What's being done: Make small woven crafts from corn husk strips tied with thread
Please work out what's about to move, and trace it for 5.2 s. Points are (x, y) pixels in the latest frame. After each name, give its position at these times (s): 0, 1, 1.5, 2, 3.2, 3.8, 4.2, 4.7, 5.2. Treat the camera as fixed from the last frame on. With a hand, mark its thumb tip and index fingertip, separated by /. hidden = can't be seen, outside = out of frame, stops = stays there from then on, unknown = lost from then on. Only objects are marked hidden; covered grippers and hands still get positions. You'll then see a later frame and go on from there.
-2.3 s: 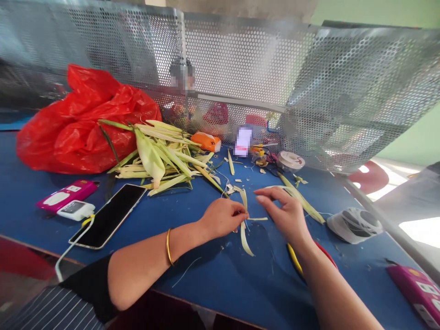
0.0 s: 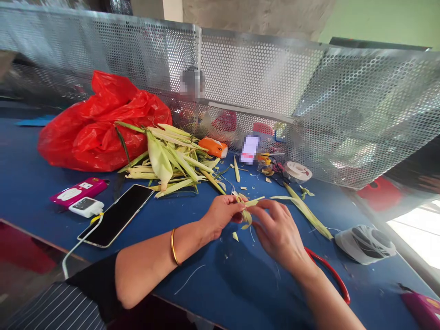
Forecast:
woven corn husk strip craft: (247, 209) (254, 215) (251, 209) (252, 212) (261, 234) (256, 224) (253, 218) (247, 204) (245, 204)
left hand: (253, 204)/(251, 204) (260, 217)/(257, 216) (253, 209)/(256, 209) (251, 213)/(253, 212) (269, 233)/(262, 238) (268, 229)/(256, 234) (267, 225)/(257, 230) (257, 210)/(254, 207) (255, 205)/(251, 204)
right hand: (256, 217)/(246, 209) (262, 203)/(262, 215) (267, 204)/(262, 206) (256, 210)/(253, 214) (261, 205)/(260, 214) (260, 202)/(259, 215) (265, 201)/(264, 208) (242, 214)/(244, 229) (237, 228)/(245, 243)

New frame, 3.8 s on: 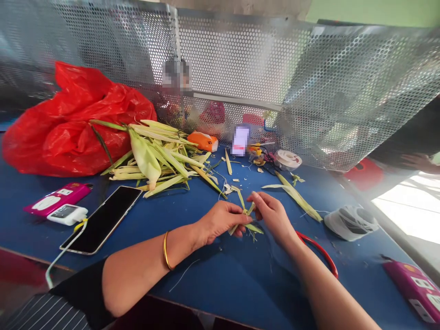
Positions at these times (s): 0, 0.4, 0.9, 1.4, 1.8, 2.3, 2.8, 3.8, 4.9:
woven corn husk strip craft: (247, 215) (244, 210) (237, 197) (235, 197) (237, 200) (237, 201) (246, 214) (240, 206) (243, 212)
left hand: (259, 219)/(248, 226) (258, 216)/(249, 221) (247, 202)/(244, 199) (245, 197)/(242, 196) (243, 196)/(242, 201) (247, 200)/(240, 205) (256, 216)/(247, 221) (248, 201)/(247, 209) (251, 204)/(247, 211)
right hand: (250, 194)/(251, 206) (256, 192)/(255, 199) (233, 207)/(236, 222) (228, 221)/(238, 235) (245, 203)/(243, 207) (247, 203)/(245, 209) (247, 201)/(253, 211) (256, 194)/(255, 203) (248, 202)/(246, 209)

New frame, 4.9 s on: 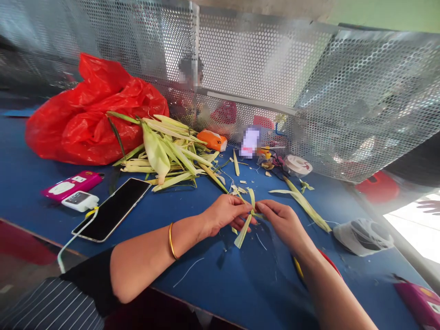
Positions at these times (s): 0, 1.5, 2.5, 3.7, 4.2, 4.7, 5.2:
woven corn husk strip craft: (250, 214) (253, 204) (247, 196) (250, 209) (250, 204) (252, 197) (250, 203)
left hand: (260, 206)/(255, 213) (260, 207)/(261, 207) (252, 198)/(250, 193) (262, 214)/(259, 214) (251, 199)/(254, 207) (251, 200)/(255, 198) (251, 190)/(249, 206)
right hand: (256, 205)/(253, 211) (276, 200)/(271, 198) (248, 206)/(248, 223) (256, 204)/(255, 210) (261, 197)/(256, 202) (264, 201)/(260, 208) (264, 203)/(258, 208)

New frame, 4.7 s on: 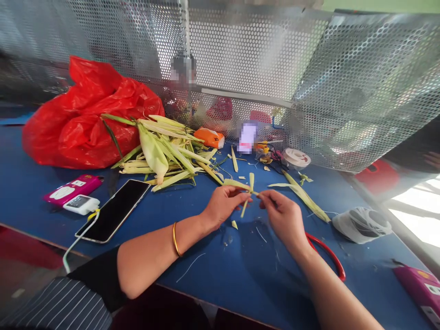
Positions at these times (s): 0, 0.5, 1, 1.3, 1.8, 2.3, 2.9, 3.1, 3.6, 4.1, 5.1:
woven corn husk strip craft: (250, 192) (248, 198) (247, 195) (245, 192) (244, 190) (245, 194) (245, 192) (247, 196) (252, 208) (248, 193) (245, 198)
left hand: (249, 195)/(253, 193) (248, 185)/(247, 201) (248, 193)/(249, 196) (245, 191)/(250, 191) (244, 194)/(246, 193) (249, 197)/(249, 196) (246, 192)/(249, 191) (248, 193)/(253, 196) (254, 209)/(256, 213) (238, 185)/(257, 195) (248, 203)/(250, 203)
right hand: (262, 196)/(258, 203) (261, 197)/(256, 202) (265, 189)/(266, 182) (251, 199)/(246, 201) (253, 200)/(250, 206) (253, 201)/(248, 203) (253, 201)/(249, 201) (256, 199)/(248, 201) (267, 188)/(267, 192) (255, 201)/(250, 200) (242, 210)/(237, 210)

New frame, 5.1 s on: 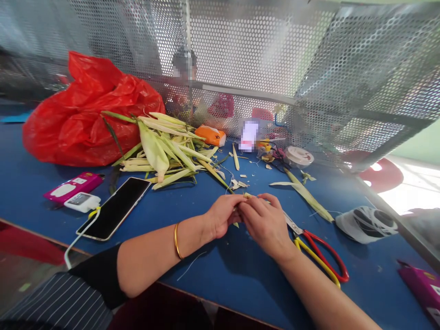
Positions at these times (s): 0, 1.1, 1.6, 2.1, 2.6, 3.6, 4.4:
left hand: (250, 201)/(252, 202) (256, 203)/(259, 201) (254, 199)/(254, 198) (247, 192)/(248, 191) (258, 202)/(256, 208) (246, 194)/(246, 196) (245, 189)/(245, 187)
right hand: (243, 208)/(238, 209) (254, 198)/(252, 205) (253, 200)/(251, 204) (253, 202)/(245, 196) (258, 198)/(259, 206) (252, 206)/(245, 203) (257, 195)/(257, 186)

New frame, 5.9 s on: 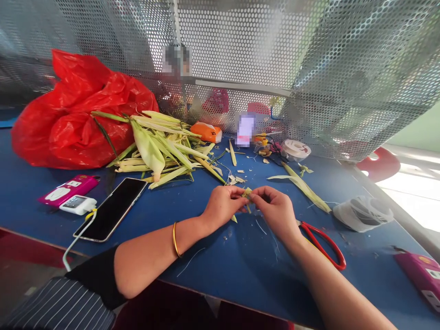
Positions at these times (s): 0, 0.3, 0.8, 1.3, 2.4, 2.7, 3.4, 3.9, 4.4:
woven corn husk strip craft: (247, 194) (248, 195) (254, 208) (253, 216) (249, 201) (241, 184) (237, 185) (245, 190) (248, 199)
left hand: (249, 201)/(253, 196) (247, 201)/(253, 198) (253, 210)/(257, 214) (261, 215)/(258, 217) (253, 205)/(250, 205) (246, 187)/(243, 188) (246, 183)/(241, 182) (252, 191)/(247, 194) (255, 190)/(250, 204)
right hand: (250, 194)/(251, 198) (250, 197)/(249, 190) (254, 191)/(253, 198) (251, 193)/(253, 202) (255, 188)/(254, 193) (241, 197)/(241, 204) (235, 202)/(238, 216) (250, 192)/(252, 201) (251, 188)/(254, 199)

